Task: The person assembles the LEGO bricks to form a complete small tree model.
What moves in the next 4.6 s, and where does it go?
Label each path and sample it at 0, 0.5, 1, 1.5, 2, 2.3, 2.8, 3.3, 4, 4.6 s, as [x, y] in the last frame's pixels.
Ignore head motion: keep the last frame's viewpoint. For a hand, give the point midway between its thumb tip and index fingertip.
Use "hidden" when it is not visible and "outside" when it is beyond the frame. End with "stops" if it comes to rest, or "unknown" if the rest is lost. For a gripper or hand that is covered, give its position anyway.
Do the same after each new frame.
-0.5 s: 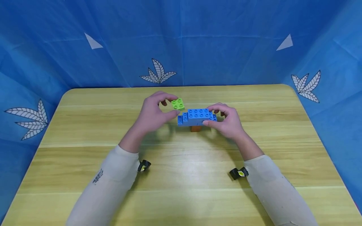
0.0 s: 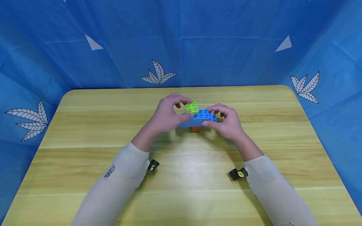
small lime green LEGO brick: [192, 108] [197, 110] [199, 111] [199, 112] [199, 112] [199, 112] [199, 112] [200, 112] [192, 100] [187, 104]
blue LEGO tree with brown trunk: [197, 121] [197, 121] [197, 121] [197, 121] [197, 121] [197, 121] [197, 121] [197, 122] [192, 116] [188, 118]
left hand: [194, 109] [199, 111] [199, 112] [199, 113] [199, 113] [188, 116] [184, 121] [181, 122] [177, 117] [174, 120]
right hand: [206, 117] [206, 117] [206, 116] [206, 116] [206, 117] [206, 117] [208, 117] [213, 120] [210, 115] [204, 119]

